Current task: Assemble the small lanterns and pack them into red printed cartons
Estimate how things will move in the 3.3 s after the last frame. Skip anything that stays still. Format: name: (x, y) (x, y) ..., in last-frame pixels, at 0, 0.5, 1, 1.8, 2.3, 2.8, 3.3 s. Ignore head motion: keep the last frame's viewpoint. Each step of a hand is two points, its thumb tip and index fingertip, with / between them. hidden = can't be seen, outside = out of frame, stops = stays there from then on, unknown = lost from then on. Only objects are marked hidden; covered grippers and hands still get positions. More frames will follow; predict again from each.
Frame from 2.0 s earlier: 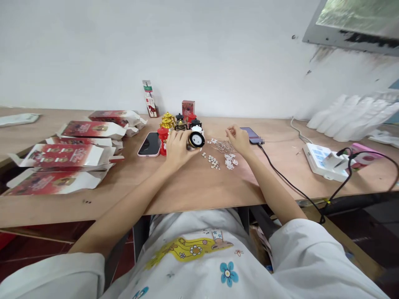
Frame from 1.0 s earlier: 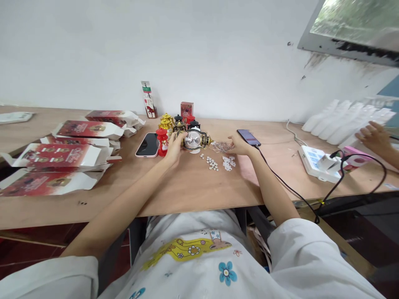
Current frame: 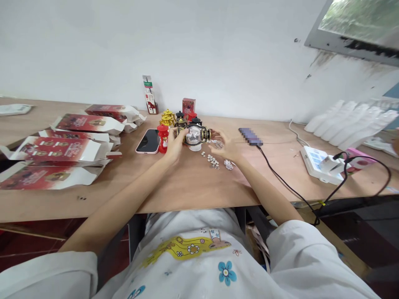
black and gold lantern: (194, 135) (195, 135) (195, 139) (195, 138) (197, 140) (198, 145) (198, 146)
left hand: (188, 130)/(182, 129) (189, 130)/(184, 130) (191, 131)/(187, 133) (190, 130)/(185, 132) (199, 143)/(188, 137) (200, 155)/(194, 143) (201, 158)/(195, 143)
right hand: (208, 147)/(208, 129) (210, 146)/(210, 129) (209, 149)/(206, 130) (211, 148)/(207, 132) (215, 146)/(211, 133) (203, 151)/(194, 148) (201, 150)/(204, 135)

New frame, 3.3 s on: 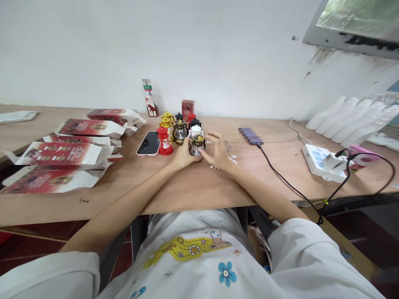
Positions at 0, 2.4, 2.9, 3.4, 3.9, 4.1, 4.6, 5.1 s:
red printed carton: (62, 154) hidden (66, 162) (69, 153) (169, 148) (185, 161) (192, 130) (187, 140)
right hand: (201, 150)/(204, 136) (207, 137)/(210, 134) (193, 157)/(199, 136) (195, 155)/(202, 134) (205, 129)/(185, 125) (191, 144)/(178, 137) (194, 152)/(201, 112) (190, 155)/(182, 136)

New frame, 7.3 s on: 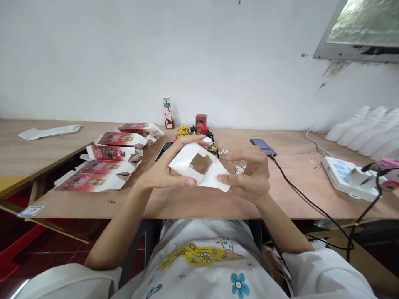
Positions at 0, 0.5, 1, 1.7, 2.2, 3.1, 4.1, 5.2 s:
black and gold lantern: (213, 151) hidden hidden hidden hidden (214, 156) (202, 142) hidden
red printed carton: (197, 165) (198, 164) (200, 167) (200, 165) (200, 150) (196, 159) (201, 164) (202, 161)
left hand: (196, 187)/(205, 138) (202, 170)/(207, 152) (207, 176)/(210, 158) (217, 204)/(214, 172) (205, 159)/(199, 135) (200, 167)/(188, 145) (205, 169)/(192, 142) (204, 167)/(199, 147)
right hand: (219, 173)/(218, 179) (222, 163)/(215, 158) (211, 167)/(219, 165) (216, 144)/(196, 144) (200, 164)/(205, 137) (212, 163)/(212, 143) (199, 152)/(201, 130) (209, 141)/(207, 136)

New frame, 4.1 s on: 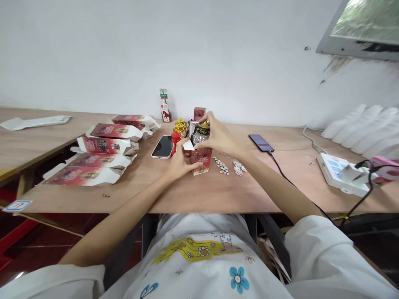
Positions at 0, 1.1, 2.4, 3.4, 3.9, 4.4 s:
red printed carton: (199, 159) (201, 156) (212, 154) (209, 117) stops
left hand: (203, 164)/(190, 136) (202, 161)/(198, 142) (208, 175)/(204, 155) (207, 174)/(204, 159) (202, 149)/(210, 158) (202, 151)/(201, 147)
right hand: (198, 146)/(200, 124) (208, 136)/(206, 130) (215, 156)/(211, 130) (212, 109)/(215, 102) (206, 145)/(206, 140) (213, 176)/(213, 160)

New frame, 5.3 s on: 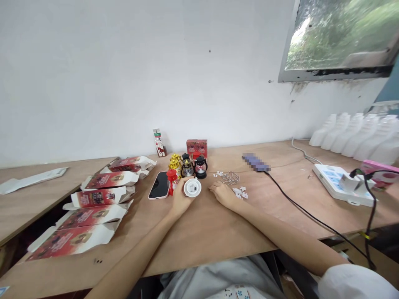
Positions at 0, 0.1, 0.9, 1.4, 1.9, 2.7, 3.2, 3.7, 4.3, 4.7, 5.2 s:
white lantern: (192, 188) (193, 188) (197, 186) (202, 183) (203, 184) (199, 184) (201, 185) (202, 187) (198, 183) (200, 185) (205, 186)
left hand: (198, 191)/(194, 180) (197, 191)/(194, 181) (198, 192)/(199, 182) (205, 188)/(205, 179) (204, 188)/(207, 180) (200, 188)/(202, 179) (202, 187)/(203, 180) (203, 188)/(205, 182) (200, 186)/(200, 178) (201, 188)/(201, 179) (207, 190)/(205, 180)
right hand: (213, 190)/(208, 191) (212, 189)/(208, 191) (211, 184)/(207, 183) (208, 181)/(207, 186) (205, 185)/(203, 188) (210, 190)/(209, 190) (212, 181)/(211, 182) (206, 187)/(205, 188) (218, 196)/(216, 196) (217, 199)/(217, 199) (211, 184)/(211, 186)

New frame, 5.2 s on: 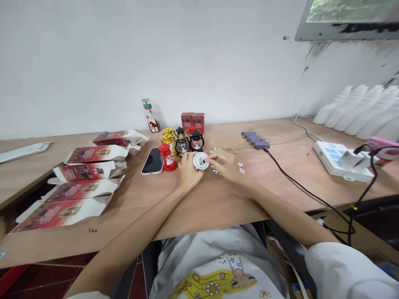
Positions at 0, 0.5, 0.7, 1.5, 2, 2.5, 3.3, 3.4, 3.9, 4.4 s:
white lantern: (200, 161) (198, 159) (196, 158) (198, 161) (200, 163) (201, 164) (204, 167) (202, 164) (193, 156) (195, 157)
small button battery: (206, 159) (209, 188) (209, 188) (207, 178) (208, 160) (203, 164) hidden hidden hidden hidden
left hand: (202, 166)/(201, 156) (200, 163)/(197, 155) (197, 164)/(194, 154) (197, 166)/(197, 156) (200, 165)/(199, 156) (200, 166)/(202, 158) (203, 168)/(204, 160) (201, 166)/(202, 158) (195, 163)/(193, 153) (197, 163)/(195, 154)
right hand: (207, 159)/(207, 162) (207, 160)/(206, 162) (205, 183)/(205, 180) (209, 179)/(207, 181) (208, 162)/(204, 164) (205, 165)/(201, 167) (203, 171)/(206, 158) (207, 163)/(209, 153) (233, 167)/(231, 163) (228, 161)/(226, 162)

